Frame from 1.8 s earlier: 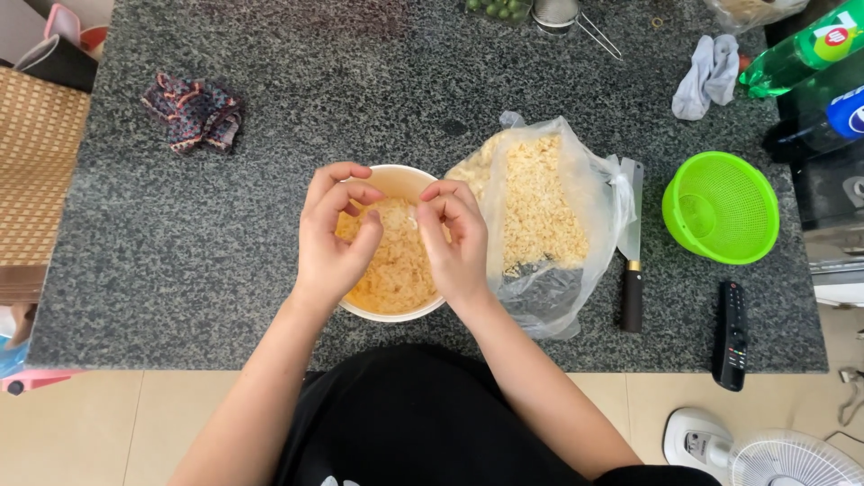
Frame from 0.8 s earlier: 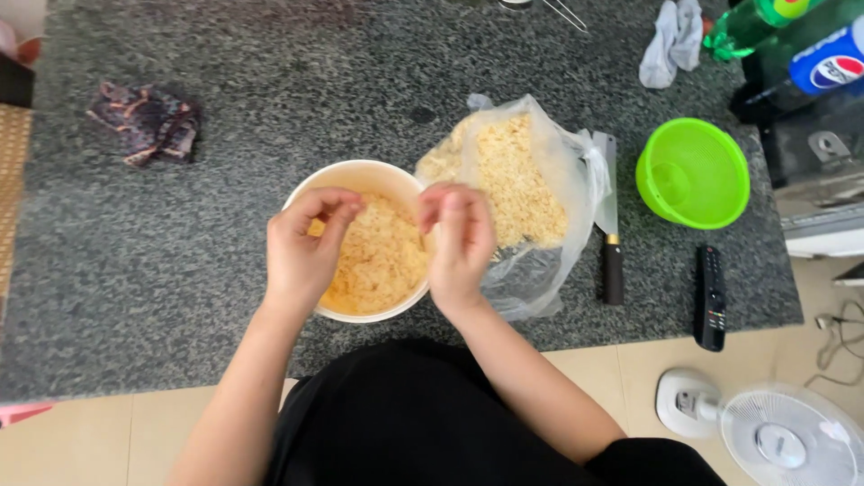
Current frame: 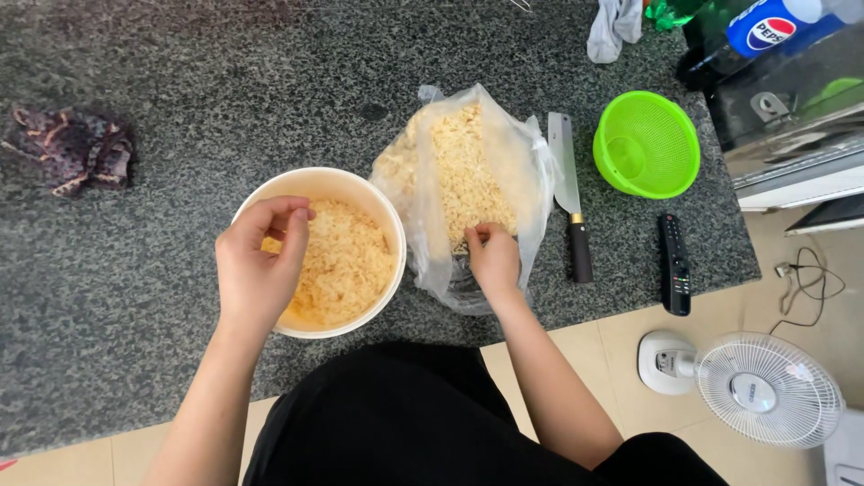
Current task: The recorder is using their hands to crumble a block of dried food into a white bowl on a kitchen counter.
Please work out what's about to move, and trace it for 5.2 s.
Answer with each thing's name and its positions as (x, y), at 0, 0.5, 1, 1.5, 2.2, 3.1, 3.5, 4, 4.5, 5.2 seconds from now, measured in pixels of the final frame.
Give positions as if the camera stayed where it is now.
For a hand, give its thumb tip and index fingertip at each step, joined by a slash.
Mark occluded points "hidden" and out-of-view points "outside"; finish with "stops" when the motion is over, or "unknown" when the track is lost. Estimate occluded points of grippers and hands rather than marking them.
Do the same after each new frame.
small clump of dried noodles: hidden (481, 211) (328, 225) (342, 207) (325, 213) (321, 218) (323, 222) stops
left hand: (302, 215)/(304, 208) (303, 221)/(307, 210) (301, 232)/(308, 216) (287, 224)/(288, 220) (318, 236)/(310, 229) (306, 240)/(300, 226) (292, 234)/(286, 227) (291, 223)/(285, 220) (295, 233)/(290, 230) (290, 230)/(289, 230)
right hand: (467, 229)/(475, 234) (479, 221)/(479, 222) (346, 233)/(342, 223) (349, 217)/(351, 211) (335, 225)/(330, 218) (334, 229)/(331, 221) (334, 231)/(334, 223) (331, 233)/(333, 226) (331, 232)/(322, 223) (334, 228)/(324, 209)

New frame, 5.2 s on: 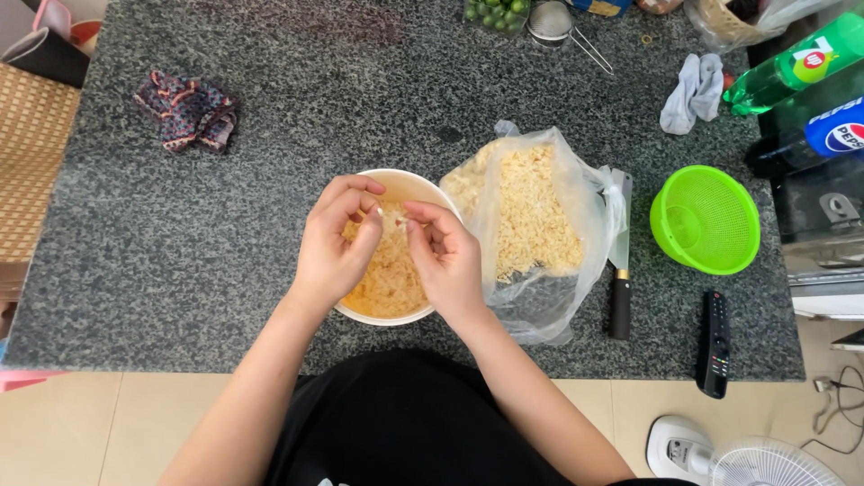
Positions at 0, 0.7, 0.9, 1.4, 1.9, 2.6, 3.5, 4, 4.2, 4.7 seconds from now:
small clump of dried noodles: (401, 220) (397, 216) (405, 217) (396, 218) (402, 218) (432, 208) hidden hidden hidden hidden
left hand: (376, 217)/(375, 217) (390, 223)/(383, 221) (378, 217)/(374, 216) (390, 224)/(384, 218) (383, 219)/(380, 214) (355, 190)/(354, 193) (381, 209)/(392, 209) (384, 209)/(394, 206) (384, 211)/(393, 208) (398, 218)/(398, 213)
right hand: (411, 225)/(406, 207) (398, 229)/(400, 228) (408, 225)/(412, 224) (402, 227)/(404, 220) (407, 223)/(410, 223) (426, 220)/(434, 211) (504, 223)/(507, 213) (516, 243)/(527, 232) (524, 237)/(529, 233) (499, 210)/(487, 211)

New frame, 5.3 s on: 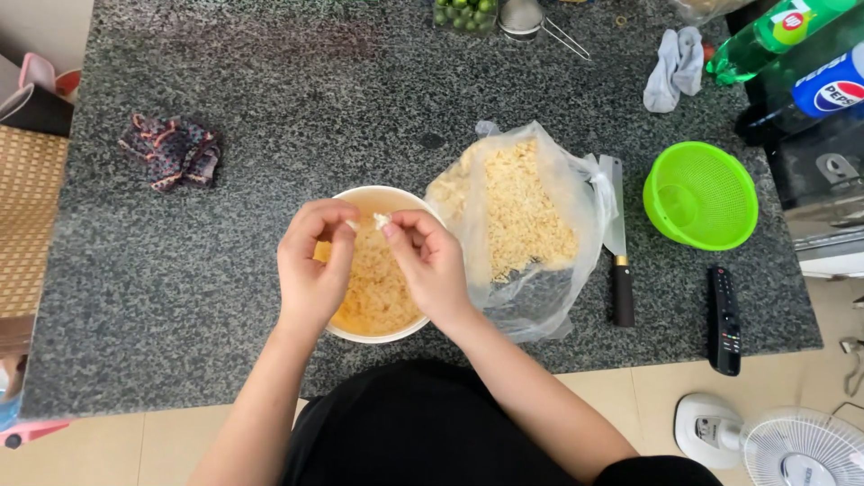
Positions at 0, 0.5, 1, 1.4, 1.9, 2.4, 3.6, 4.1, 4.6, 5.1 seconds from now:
small clump of dried noodles: (381, 220) (379, 221) (369, 228) (377, 228) (397, 226) hidden hidden hidden hidden hidden
left hand: (346, 225)/(351, 219) (347, 223)/(343, 220) (359, 235)/(354, 230) (373, 236)/(364, 230) (354, 223)/(351, 222) (354, 232)/(353, 219) (370, 241)/(362, 239) (371, 249)/(366, 241) (362, 250)/(359, 228) (358, 248)/(358, 236)
right hand: (391, 230)/(388, 223) (387, 234)/(383, 228) (378, 240)/(376, 234) (384, 234)/(377, 228) (401, 225)/(399, 220) (407, 233)/(402, 222) (434, 252)/(433, 244) (376, 246)/(382, 237) (391, 244)/(402, 227) (487, 213)/(488, 207)

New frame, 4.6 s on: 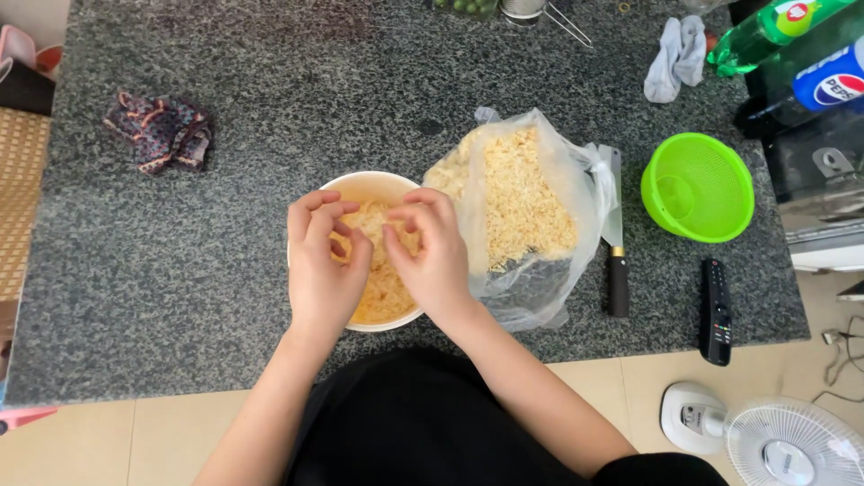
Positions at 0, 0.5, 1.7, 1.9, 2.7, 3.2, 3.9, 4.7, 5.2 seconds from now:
pale dried noodle strands: hidden hidden hidden hidden hidden hidden (499, 248) (408, 233) (376, 223)
left hand: (358, 235)/(355, 212) (354, 232)/(354, 220) (363, 233)/(361, 216) (358, 232)/(358, 219) (354, 239)/(355, 230) (369, 237)/(372, 228) (374, 250)/(376, 241) (368, 248)/(372, 239) (363, 241)/(361, 238)
right hand: (388, 229)/(399, 211) (486, 197)/(487, 191) (477, 257)/(487, 244) (465, 270)/(480, 241) (500, 277)/(498, 274) (504, 257)/(511, 258) (513, 247)/(502, 254) (427, 232)/(411, 234) (399, 221)/(391, 225)

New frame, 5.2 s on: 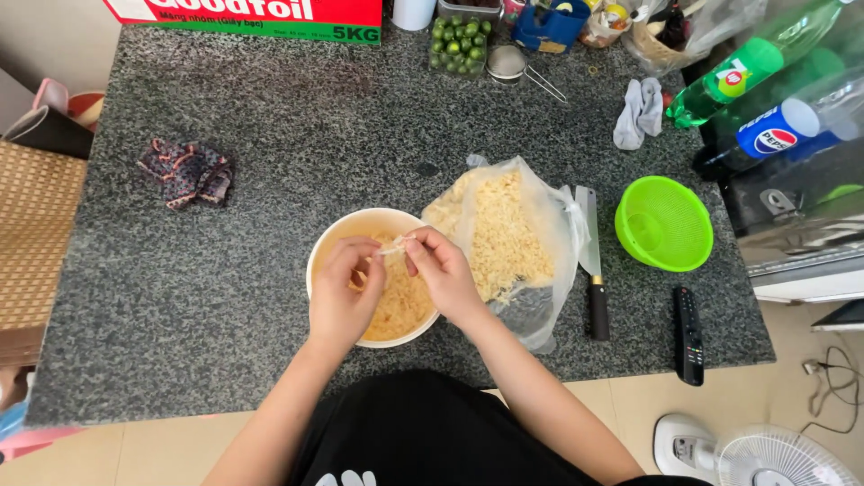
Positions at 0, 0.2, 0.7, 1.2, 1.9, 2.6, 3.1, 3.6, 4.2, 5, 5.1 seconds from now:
thin dried noodle piece: hidden hidden hidden hidden hidden hidden (444, 249) (384, 247) (394, 240) stops
left hand: (381, 261)/(378, 258) (367, 247)/(365, 242) (389, 254)/(388, 250) (389, 255)/(393, 246) (368, 253)/(370, 236) (373, 255)/(373, 238) (394, 263)/(393, 255) (381, 257)/(377, 254) (379, 250)/(376, 248) stops
right hand: (412, 244)/(404, 249) (413, 242)/(407, 245) (421, 238)/(415, 242) (397, 254)/(399, 255) (479, 238)/(481, 232) (511, 284)/(512, 282) (455, 251)/(443, 251) (394, 255)/(395, 251) (410, 241)/(410, 238) (397, 246)/(397, 244) (401, 243)/(401, 241)

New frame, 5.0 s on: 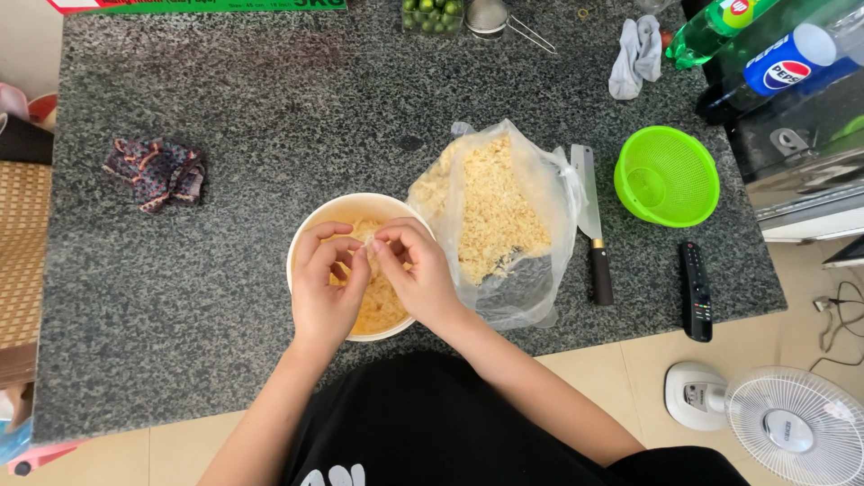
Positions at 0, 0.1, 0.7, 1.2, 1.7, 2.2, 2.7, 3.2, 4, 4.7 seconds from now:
small clump of dried noodles: hidden hidden hidden hidden hidden hidden hidden (476, 217) (358, 240) (383, 232)
left hand: (364, 254)/(359, 250) (359, 253)/(353, 250) (356, 252)/(355, 244) (357, 249)/(356, 241) (354, 250)/(354, 242) (349, 250)/(352, 242) (348, 250)/(352, 245) (353, 252)/(354, 244) (347, 251)/(341, 246) (340, 249)/(332, 244)
right hand: (377, 246)/(378, 243) (382, 243)/(382, 240) (381, 243)/(380, 244) (381, 246)/(383, 263) (380, 246)/(381, 256) (487, 233)/(491, 227) (461, 254)/(472, 238) (487, 219)/(479, 222) (374, 244)/(378, 242) (394, 239)/(395, 235)

